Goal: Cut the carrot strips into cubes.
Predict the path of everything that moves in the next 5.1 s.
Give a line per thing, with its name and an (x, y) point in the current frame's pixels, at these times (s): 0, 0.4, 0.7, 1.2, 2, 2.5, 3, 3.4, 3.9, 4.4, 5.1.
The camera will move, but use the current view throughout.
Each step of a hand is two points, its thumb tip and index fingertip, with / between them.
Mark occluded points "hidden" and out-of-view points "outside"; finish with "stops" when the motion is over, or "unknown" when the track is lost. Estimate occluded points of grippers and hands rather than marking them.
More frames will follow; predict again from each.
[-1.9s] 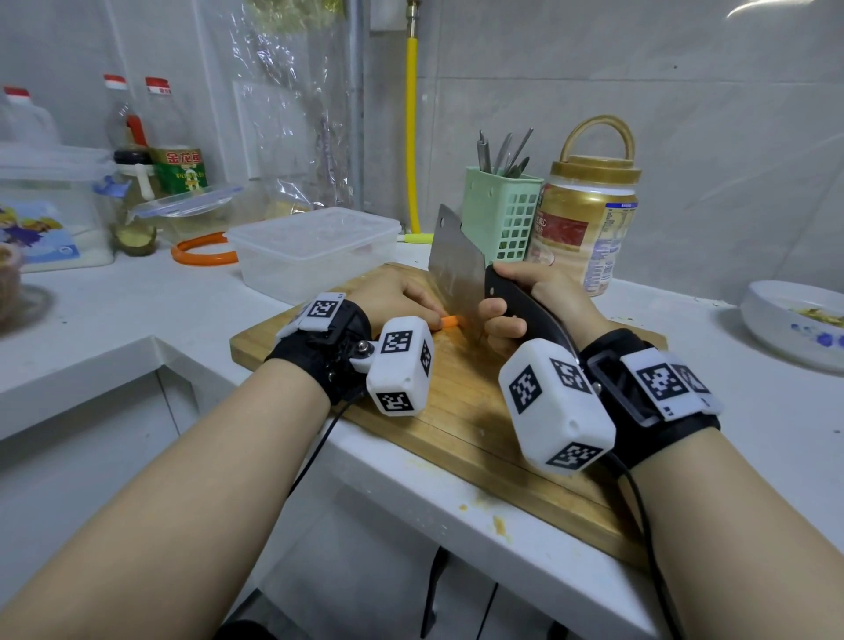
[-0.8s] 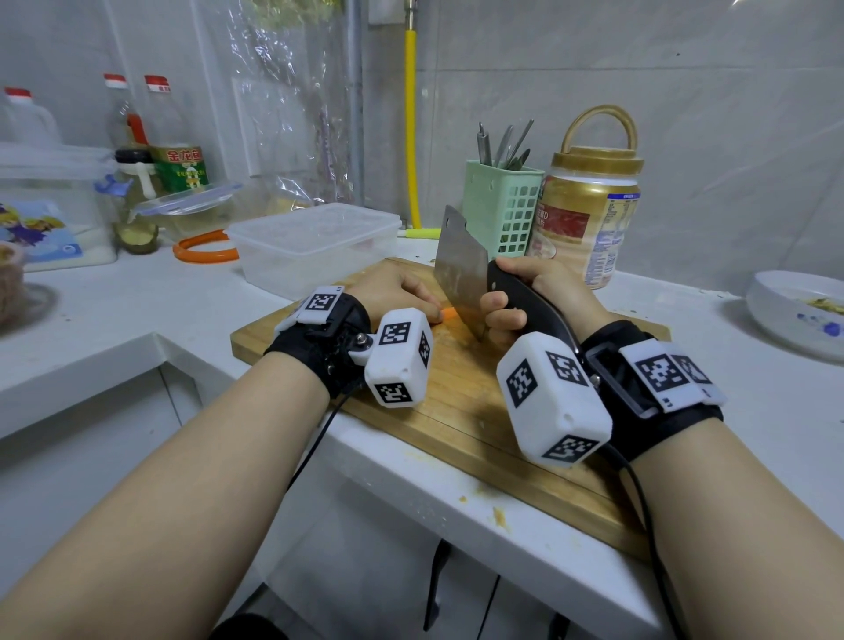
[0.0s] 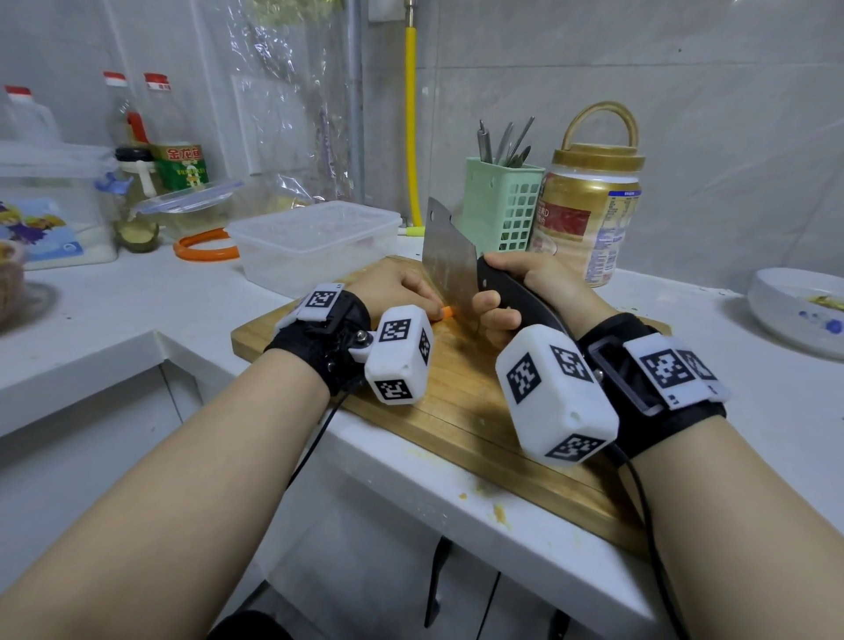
right hand: (478, 260)/(476, 284) (473, 263)/(470, 285) (462, 265)/(462, 290) (477, 257)/(481, 279) (465, 263)/(474, 285) (475, 266)/(476, 285) (481, 261)/(482, 278) (476, 260)/(476, 280) (472, 263)/(470, 283) (469, 265)/(467, 286) (477, 257)/(482, 280)

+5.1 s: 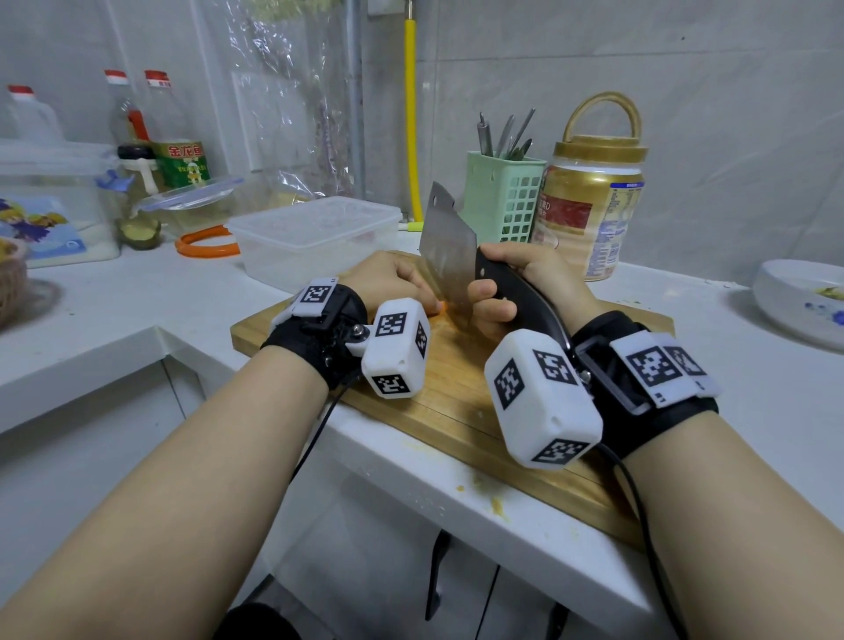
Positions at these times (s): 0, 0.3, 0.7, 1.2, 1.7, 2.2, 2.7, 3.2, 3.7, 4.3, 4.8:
right hand: (475, 250)/(480, 272) (471, 255)/(473, 276) (469, 259)/(468, 277) (471, 259)/(472, 279) (480, 249)/(483, 271) (470, 256)/(469, 275) (460, 260)/(456, 277) (478, 255)/(482, 276) (477, 250)/(481, 271) (459, 259)/(457, 278) (475, 259)/(477, 277)

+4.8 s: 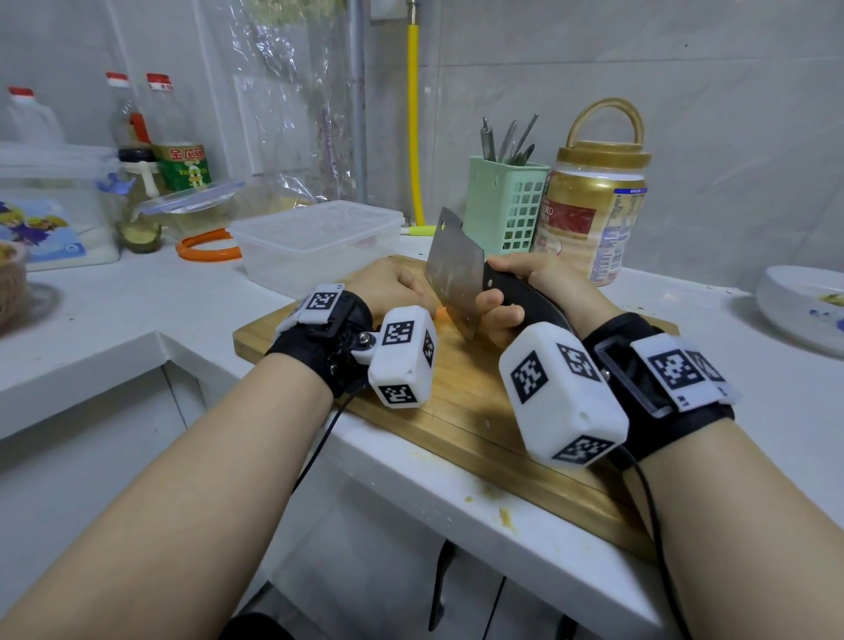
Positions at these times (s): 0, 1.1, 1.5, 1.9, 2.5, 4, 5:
steel cleaver with black handle: (464, 271) (453, 268) (459, 271) (467, 260) (451, 268) (520, 230) (617, 223)
left hand: (434, 316)/(430, 314) (433, 315)/(427, 316) (435, 317)/(433, 317) (438, 316)/(426, 316) (437, 319)/(428, 319) (451, 292)/(455, 293) (555, 340)/(526, 327)
right hand: (480, 266)/(483, 284) (466, 266)/(466, 287) (476, 264)/(477, 284) (483, 256)/(485, 277) (465, 266)/(462, 287) (546, 228)/(539, 243) (628, 221)/(649, 241)

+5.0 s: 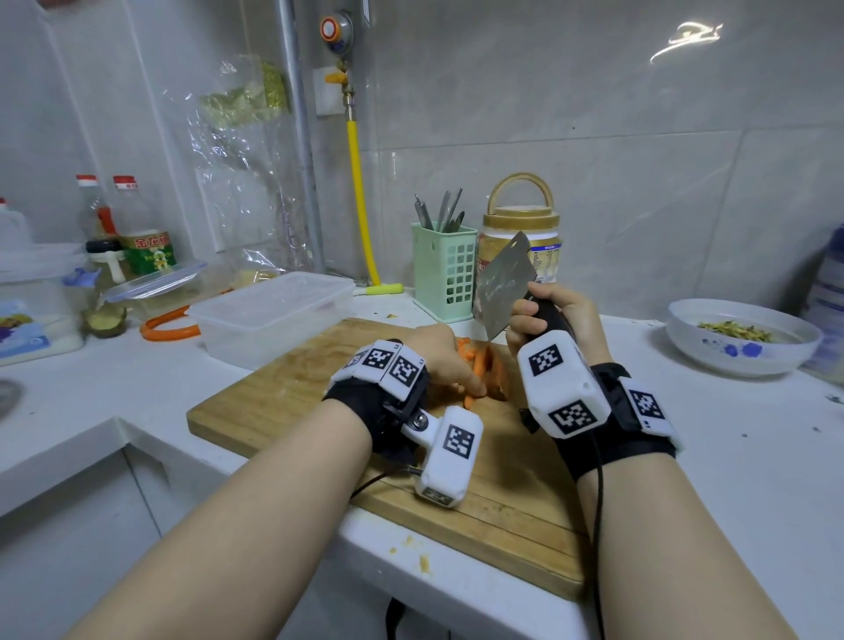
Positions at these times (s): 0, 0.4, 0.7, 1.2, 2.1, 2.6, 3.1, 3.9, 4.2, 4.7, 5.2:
steel cleaver with black handle: (513, 288) (503, 281) (452, 283) (410, 298) (482, 274) (419, 286) (406, 300) (385, 322) (382, 327) (377, 329) (386, 336)
long carrot strip: (477, 371) (447, 342) (395, 341) (362, 378) (391, 373) (362, 377) (359, 386) (367, 377) (367, 377) (374, 384) (374, 387)
left hand: (483, 389)/(457, 379) (429, 360)/(411, 357) (367, 350)/(365, 347) (334, 362)/(344, 368) (382, 380)/(383, 371) (369, 371)/(356, 382) (371, 391)/(364, 380) (361, 369)/(336, 361) (369, 365)/(358, 365) (374, 373)/(372, 388) (371, 379)/(376, 391)
right hand: (523, 285)/(538, 302) (516, 282)/(525, 292) (458, 296)/(465, 309) (427, 312)/(436, 322) (494, 285)/(499, 296) (438, 297)/(442, 310) (423, 310)/(424, 320) (410, 325)/(418, 343) (410, 326)/(413, 346) (404, 326)/(407, 344) (410, 324)/(415, 343)

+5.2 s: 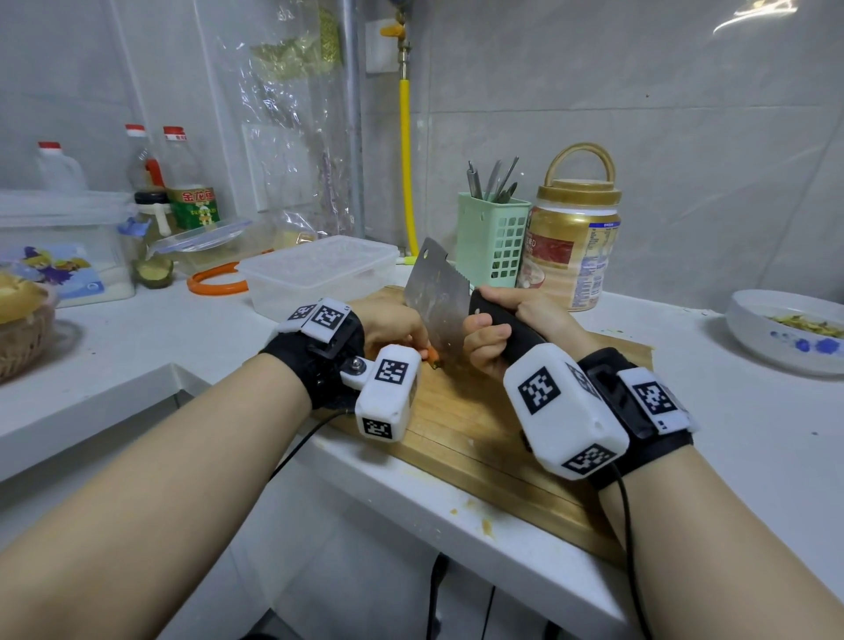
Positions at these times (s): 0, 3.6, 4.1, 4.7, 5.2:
steel cleaver with black handle: (448, 301) (443, 302) (431, 292) (455, 309) (480, 284)
long carrot strip: (427, 354) hidden hidden (428, 354) (398, 329)
right hand: (472, 291)/(480, 310) (454, 302)/(449, 315) (439, 301)/(433, 317) (471, 311)/(468, 326) (499, 286)/(501, 308)

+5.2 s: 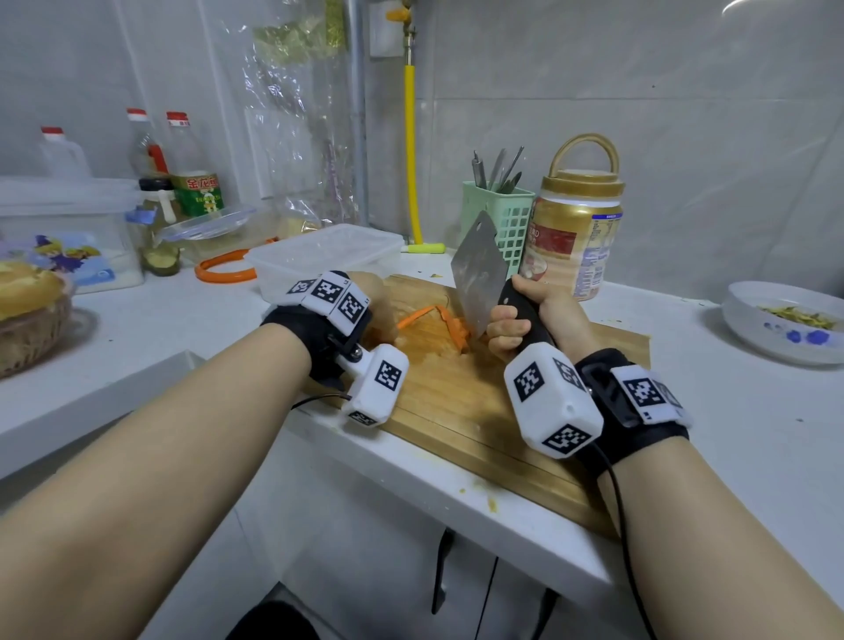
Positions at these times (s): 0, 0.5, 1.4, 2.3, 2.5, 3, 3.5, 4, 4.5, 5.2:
steel cleaver with black handle: (487, 277) (501, 284) (488, 288) (466, 279) (463, 279) (468, 297) (480, 289) (469, 287) (455, 291) (462, 291)
long carrot strip: (415, 317) (415, 317) (415, 317) (415, 325) (416, 312) (415, 303) (432, 330) (426, 332) stops
long carrot strip: (452, 327) (471, 326) (381, 310) (412, 306) stops
left hand: (397, 338)/(374, 329) (476, 343)/(449, 340) (369, 320)/(344, 313) (417, 327)/(399, 322) (412, 315)/(395, 316) (403, 307)/(386, 311) (419, 338)/(417, 331) (415, 331)/(421, 324) stops
right hand: (505, 279)/(507, 301) (515, 286)/(518, 307) (508, 288)/(508, 309) (492, 281)/(496, 293) (486, 283)/(490, 296) (487, 291)/(493, 303) (497, 284)/(500, 298) (486, 285)/(489, 301) (467, 289)/(470, 306) (471, 279)/(471, 298)

